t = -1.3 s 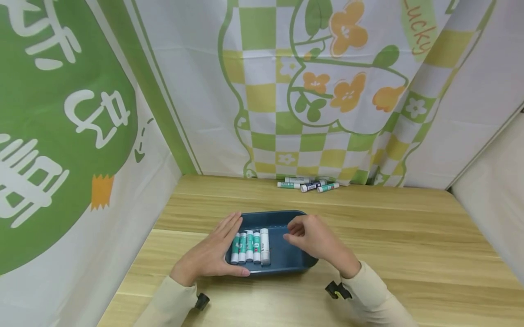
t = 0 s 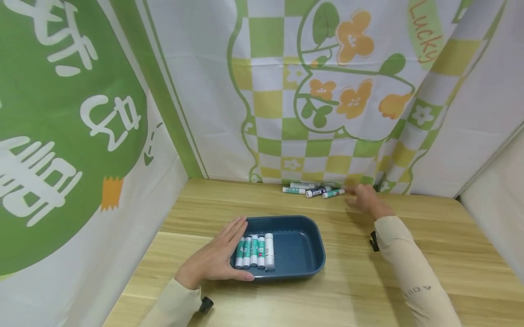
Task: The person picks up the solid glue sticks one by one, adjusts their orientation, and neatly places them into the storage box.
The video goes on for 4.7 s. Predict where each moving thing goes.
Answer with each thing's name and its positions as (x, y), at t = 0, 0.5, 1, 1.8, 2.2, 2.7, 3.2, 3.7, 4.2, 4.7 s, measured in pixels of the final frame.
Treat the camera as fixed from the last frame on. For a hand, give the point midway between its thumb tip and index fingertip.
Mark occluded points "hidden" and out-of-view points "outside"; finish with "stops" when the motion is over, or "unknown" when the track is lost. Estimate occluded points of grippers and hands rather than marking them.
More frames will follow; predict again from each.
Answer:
green and white glue stick: (333, 193) (333, 193) (332, 194) (334, 200) (333, 203) (333, 205) (329, 202) (317, 204) (302, 213) (290, 232)
right hand: (336, 194) (332, 192) (330, 193) (334, 203) (333, 206) (332, 210) (328, 209) (316, 212) (300, 222) (287, 239)

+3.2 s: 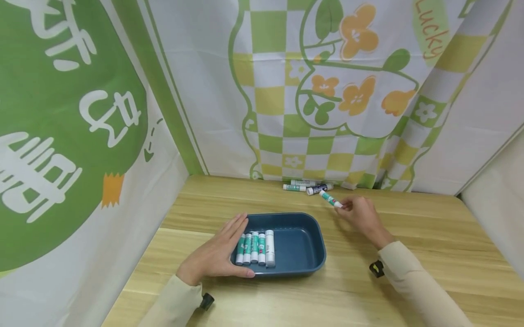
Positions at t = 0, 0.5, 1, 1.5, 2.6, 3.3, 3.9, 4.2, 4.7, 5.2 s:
green and white glue stick: (331, 200) (318, 202) (303, 211) (290, 229) (280, 243) stops
right hand: (329, 207) (317, 210) (301, 219) (287, 236) (276, 257) (281, 242) (312, 208) (318, 196) (322, 188) (322, 191)

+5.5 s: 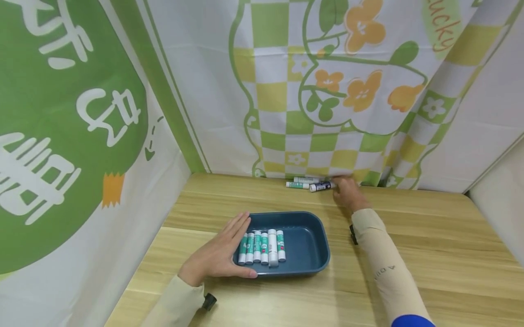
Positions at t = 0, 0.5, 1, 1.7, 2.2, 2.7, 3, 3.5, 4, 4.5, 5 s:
dark blue glue stick: (322, 186) (324, 188) (323, 190) (326, 193) (327, 192) (321, 198) (314, 207) (299, 230) (292, 242) (288, 245) (289, 247)
right hand: (326, 189) (330, 191) (326, 193) (331, 196) (329, 198) (322, 207) (317, 216) (301, 238) (291, 253) (284, 261) (285, 262)

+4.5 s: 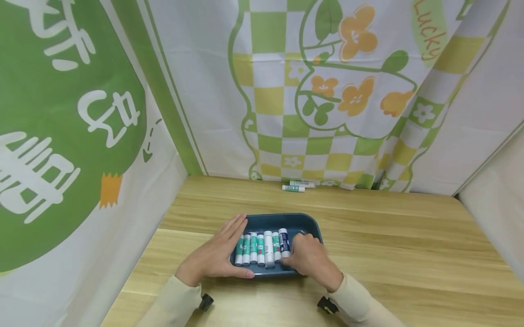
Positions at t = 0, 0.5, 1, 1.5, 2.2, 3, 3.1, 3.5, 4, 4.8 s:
dark blue glue stick: (284, 244) (286, 246) (296, 244) stops
green and white glue stick: (293, 188) (293, 188) (293, 188) (293, 188) (293, 188) (295, 189) (295, 188) (297, 186) (298, 194) (291, 228)
right hand: (280, 261) (281, 262) (291, 234) (301, 199) (296, 191) (296, 195) (297, 194) (297, 192) (298, 203) (290, 238)

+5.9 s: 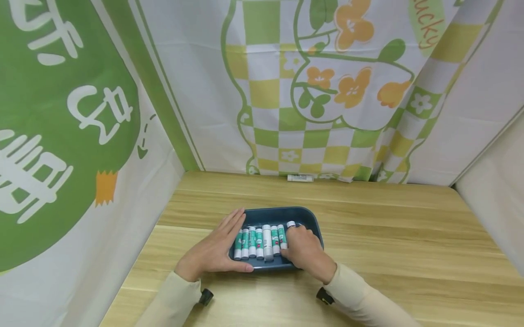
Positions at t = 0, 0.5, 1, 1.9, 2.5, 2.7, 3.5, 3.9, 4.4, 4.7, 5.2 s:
right hand: (276, 247) (279, 241) (299, 196) (301, 182) (305, 184) (305, 183) (302, 183) (304, 184) (305, 186) (305, 189) (307, 195)

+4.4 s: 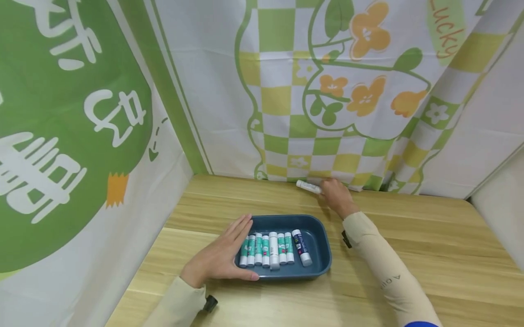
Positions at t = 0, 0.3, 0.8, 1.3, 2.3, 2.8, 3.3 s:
white glue stick: (309, 187) (310, 189) (312, 194) (312, 202) (301, 238) (300, 242) (297, 245)
right hand: (314, 193) (314, 196) (316, 202) (314, 211) (300, 249) (298, 252) (291, 256)

